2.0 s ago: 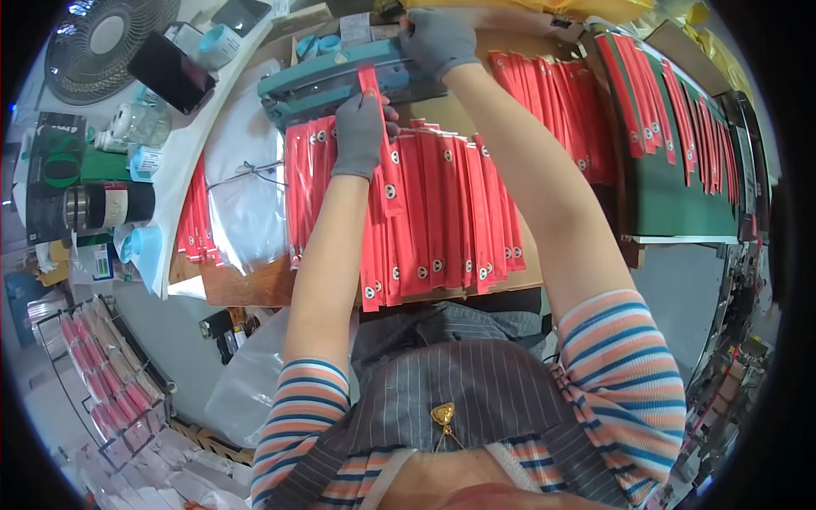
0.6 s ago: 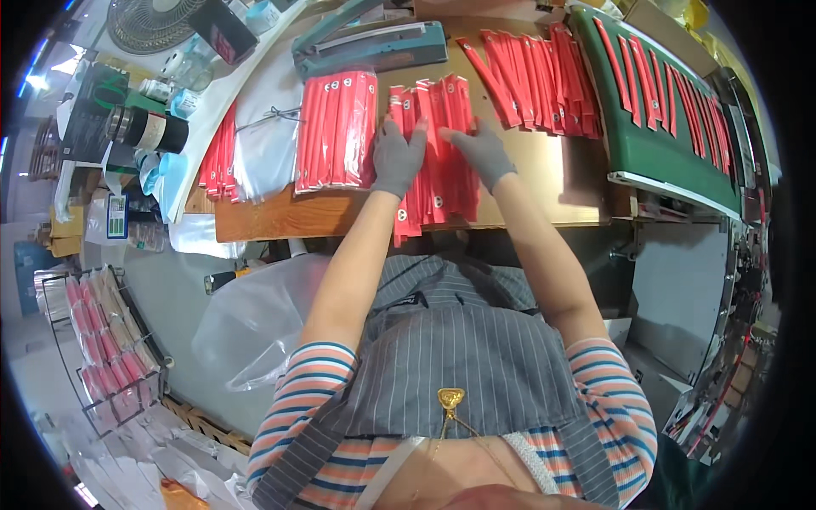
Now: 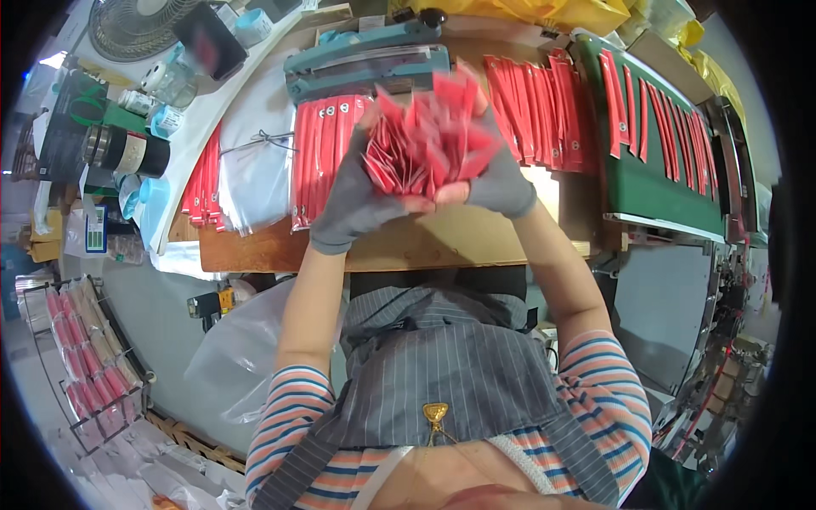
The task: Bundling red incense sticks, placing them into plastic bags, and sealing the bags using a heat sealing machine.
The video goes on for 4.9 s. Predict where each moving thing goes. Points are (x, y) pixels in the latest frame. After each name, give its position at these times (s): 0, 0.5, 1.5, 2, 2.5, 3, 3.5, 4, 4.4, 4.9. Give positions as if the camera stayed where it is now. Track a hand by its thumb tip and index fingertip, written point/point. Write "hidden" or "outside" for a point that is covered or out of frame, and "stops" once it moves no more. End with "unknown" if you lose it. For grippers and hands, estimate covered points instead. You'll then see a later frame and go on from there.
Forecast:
teal heat sealer with hinged lever: (363, 61) (363, 61) (363, 61) (363, 61) (363, 61) (359, 51) (355, 41) (355, 54) (365, 57) (365, 57)
bundle of red incense packets: (427, 138) (439, 274) (477, 303) (455, 293) (469, 154) (444, 192) (405, 142) (398, 126) (396, 141) (409, 136)
clear plastic bag: hidden hidden (408, 218) (459, 256) (473, 168) (451, 197) (405, 134) (399, 121) (397, 133) (409, 131)
bundle of red incense packets: (535, 110) (535, 110) (535, 110) (535, 110) (535, 110) (535, 110) (535, 110) (535, 110) (517, 111) (507, 116)
left hand: (429, 207)/(392, 117) (435, 237)/(441, 215) (334, 154)/(348, 167) (426, 297)/(417, 307) (366, 133)/(363, 138) (426, 91)/(422, 52) (392, 100)/(388, 96) (383, 89)/(381, 89) (373, 104)/(364, 101) (505, 86)/(494, 100)
right hand: (440, 202)/(461, 75) (423, 205)/(400, 202) (500, 204)/(461, 181) (479, 297)/(448, 280) (535, 110)/(528, 102) (475, 120)/(493, 100) outside (418, 28)/(425, 28) (503, 51)/(540, 28) (508, 95)/(524, 94)

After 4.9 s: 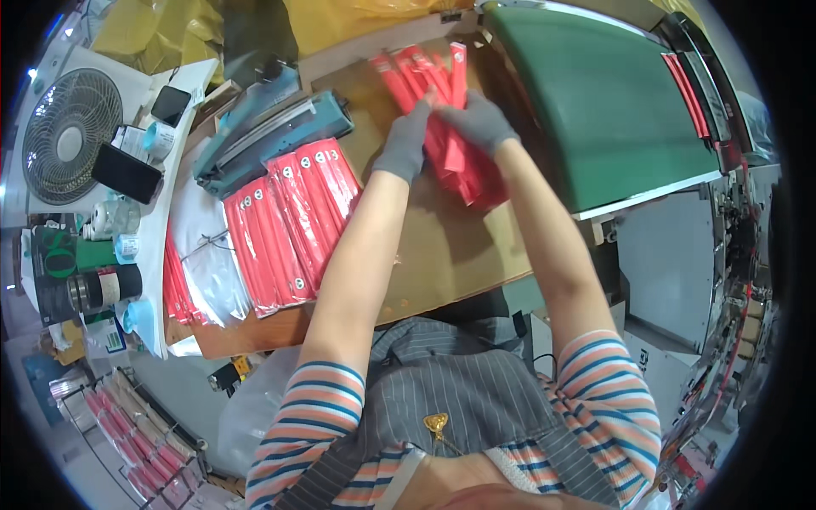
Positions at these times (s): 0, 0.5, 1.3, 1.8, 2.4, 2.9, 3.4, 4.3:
bundle of red incense packets: (446, 127) (472, 150) (383, 360) (364, 368) (412, 380) (424, 343) (455, 318) (327, 244)
clear plastic bag: hidden hidden hidden (215, 276) (344, 288) (408, 324) (455, 234) (336, 221)
left hand: (428, 101)/(427, 114) (469, 211)/(434, 120) (294, 280)/(295, 273) (176, 270)/(184, 266) (377, 296)/(365, 297) (430, 372)/(408, 375) (361, 215)/(365, 221) (328, 212)/(326, 191)
right hand: (433, 111)/(456, 98) (473, 204)/(476, 90) (358, 273)/(352, 279) (326, 284)/(304, 263) (374, 263)/(346, 243) (456, 331)/(466, 325) (543, 169)/(544, 156) (307, 81)/(334, 66)

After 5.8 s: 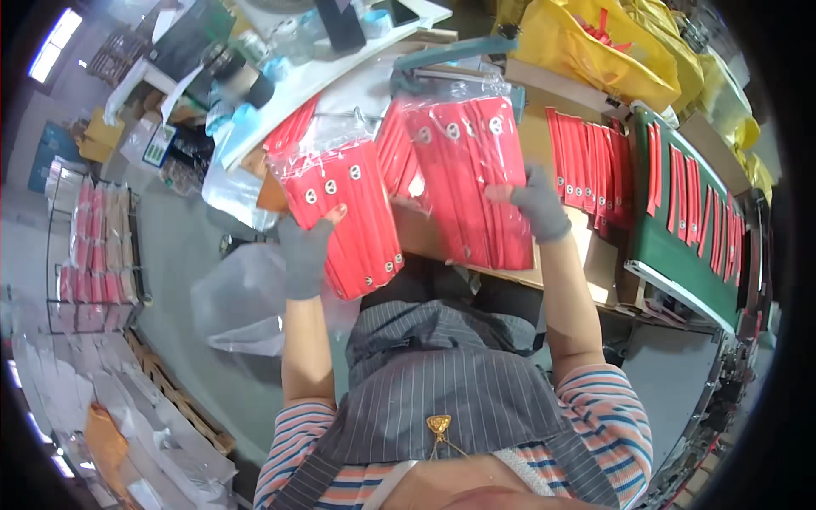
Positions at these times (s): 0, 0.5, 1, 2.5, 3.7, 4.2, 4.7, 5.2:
bundle of red incense packets: (472, 178) (238, 256) (303, 300) hidden hidden hidden hidden hidden
clear plastic bag: (469, 172) (238, 254) (303, 300) hidden hidden hidden hidden hidden
bundle of red incense packets: (344, 217) (195, 279) hidden hidden hidden hidden hidden hidden
clear plastic bag: (340, 207) (195, 279) hidden hidden hidden hidden hidden hidden
bundle of red incense packets: (589, 166) (589, 166) (589, 166) (589, 166) (544, 169) (533, 174) (471, 270) (458, 274)
large translucent plastic sack: (255, 300) (255, 300) (295, 311) (272, 266) stops
left hand: (349, 212)/(341, 194) (223, 314)/(211, 316) (239, 367)/(253, 367) (532, 150)/(512, 146) (553, 155)/(544, 148) (522, 213)/(526, 159) (440, 213)/(446, 209) (337, 140)/(336, 145)
right hand: (488, 190)/(483, 169) (227, 251)/(212, 218) (290, 297)/(286, 295) (647, 167)/(670, 165) (557, 153)/(547, 151) (519, 203)/(554, 132) (474, 198)/(460, 207) (452, 196)/(432, 185)

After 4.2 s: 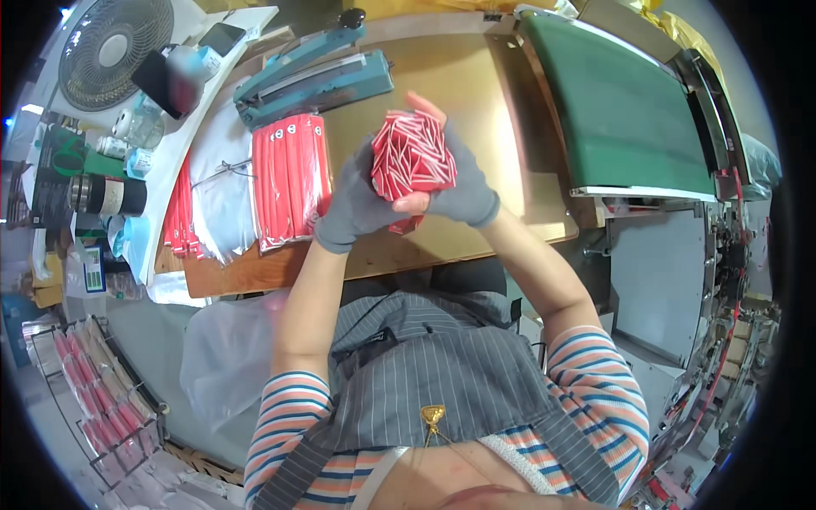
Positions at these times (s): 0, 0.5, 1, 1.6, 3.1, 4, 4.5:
bundle of red incense packets: (412, 157) (394, 289) (386, 294) (418, 301) (352, 182) (347, 149) (334, 160)
clear plastic bag: hidden hidden (217, 212) (323, 198) (351, 173) (346, 144) (333, 151)
left hand: (420, 203)/(400, 139) (340, 237)/(348, 224) (217, 210)/(219, 215) (374, 206)/(371, 218) (341, 132)/(347, 109) (326, 115)/(331, 116) (320, 128)/(322, 123)
right hand: (401, 212)/(413, 99) (357, 219)/(351, 230) (335, 226)/(316, 217) (387, 210)/(357, 193) (388, 141)/(402, 90) (360, 39)/(371, 40) (359, 100)/(375, 77)

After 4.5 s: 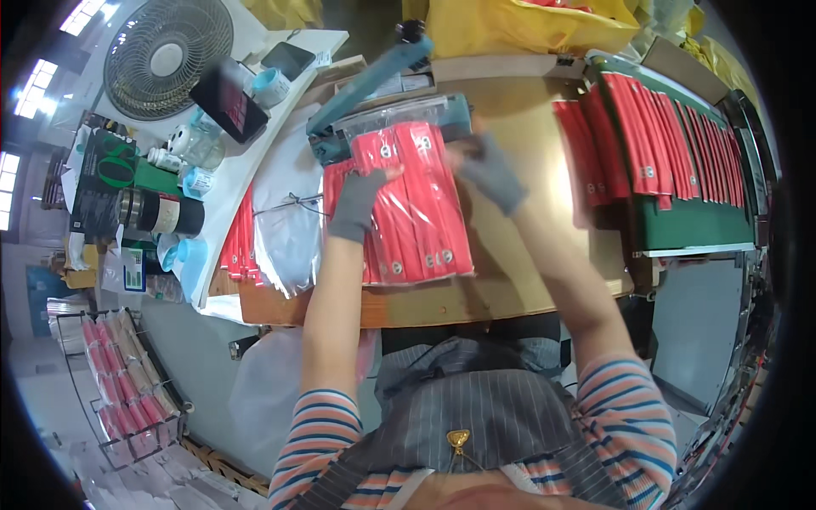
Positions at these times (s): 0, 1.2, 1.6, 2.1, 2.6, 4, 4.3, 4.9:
bundle of red incense packets: (412, 204) (221, 408) (232, 361) (233, 411) (292, 384) hidden hidden hidden
clear plastic bag: (412, 195) (220, 407) (230, 360) (231, 410) (292, 384) hidden hidden hidden
bundle of red incense packets: (631, 143) (631, 143) (631, 143) (631, 143) (631, 143) (562, 156) (539, 166) (556, 174)
large translucent plastic sack: (281, 382) (306, 399) (301, 388) (317, 406) (300, 384) (294, 381) stops
left hand: (401, 170)/(400, 163) (253, 416)/(243, 409) (276, 429)/(262, 421) (294, 429)/(267, 419) (263, 439)/(269, 440) (450, 231)/(435, 206) (505, 162)/(475, 138) (508, 168)/(473, 139)
right hand: (447, 150)/(460, 121) (197, 396)/(185, 372) (224, 356)/(211, 330) (209, 386)/(210, 376) (295, 384)/(280, 368) (557, 141)/(596, 114) (554, 140)/(571, 124) (596, 140)/(621, 118)

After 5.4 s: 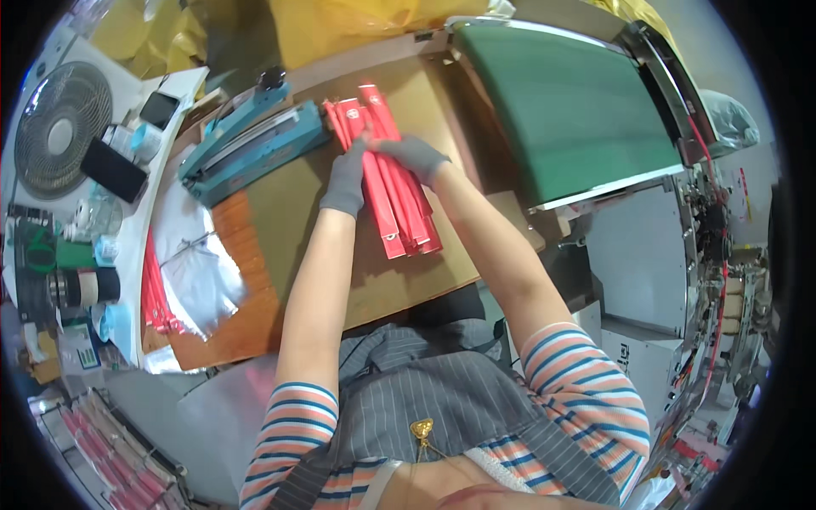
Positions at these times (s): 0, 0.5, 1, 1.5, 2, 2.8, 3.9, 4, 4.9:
bundle of red incense packets: (386, 172) (312, 288) (285, 358) (299, 434) (296, 434) (342, 420) (283, 386) (272, 397) (231, 215)
clear plastic bag: hidden hidden hidden hidden (204, 279) (305, 249) (321, 241) (320, 247) (288, 199)
left hand: (367, 133)/(376, 141) (367, 264)/(320, 181) (359, 272)/(329, 200) (335, 326)/(358, 281) (204, 286)/(210, 287) (351, 312)/(343, 316) (229, 219)/(237, 202) (242, 237)/(254, 220) (263, 175)/(264, 171)
right hand: (374, 143)/(381, 148) (363, 271)/(354, 154) (339, 277)/(335, 157) (316, 298)/(300, 295) (315, 279)/(302, 280) (364, 250)/(336, 254) (370, 147)/(368, 135) (365, 152)/(368, 127) (254, 79)/(270, 71)

